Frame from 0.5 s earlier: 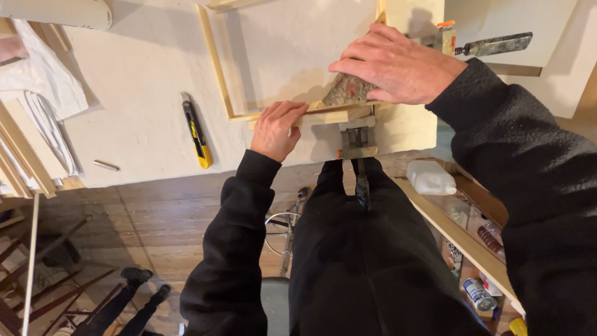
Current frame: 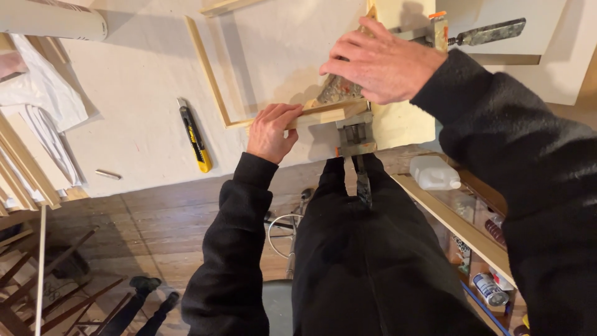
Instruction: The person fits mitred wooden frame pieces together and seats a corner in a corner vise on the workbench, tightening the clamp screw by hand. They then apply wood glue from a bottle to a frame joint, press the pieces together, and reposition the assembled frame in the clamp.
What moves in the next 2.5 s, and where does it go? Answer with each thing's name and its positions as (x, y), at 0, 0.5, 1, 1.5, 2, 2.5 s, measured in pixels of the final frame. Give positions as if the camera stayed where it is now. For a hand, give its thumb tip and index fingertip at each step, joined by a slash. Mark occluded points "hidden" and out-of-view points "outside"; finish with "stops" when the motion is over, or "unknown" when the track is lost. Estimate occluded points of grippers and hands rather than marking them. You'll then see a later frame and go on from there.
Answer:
light wooden mitred frame: (285, 63) (285, 62) (287, 58) (283, 56) stops
left hand: (292, 132)/(300, 110) (289, 132)/(298, 97) (290, 129)/(296, 102) (319, 124)/(337, 106) (342, 122)/(352, 102) (347, 120)/(351, 105)
right hand: (365, 81)/(328, 63) (364, 86)/(325, 66) (358, 83)/(333, 51) (351, 80)/(332, 50) (387, 107)/(388, 93) (360, 194)/(353, 188)

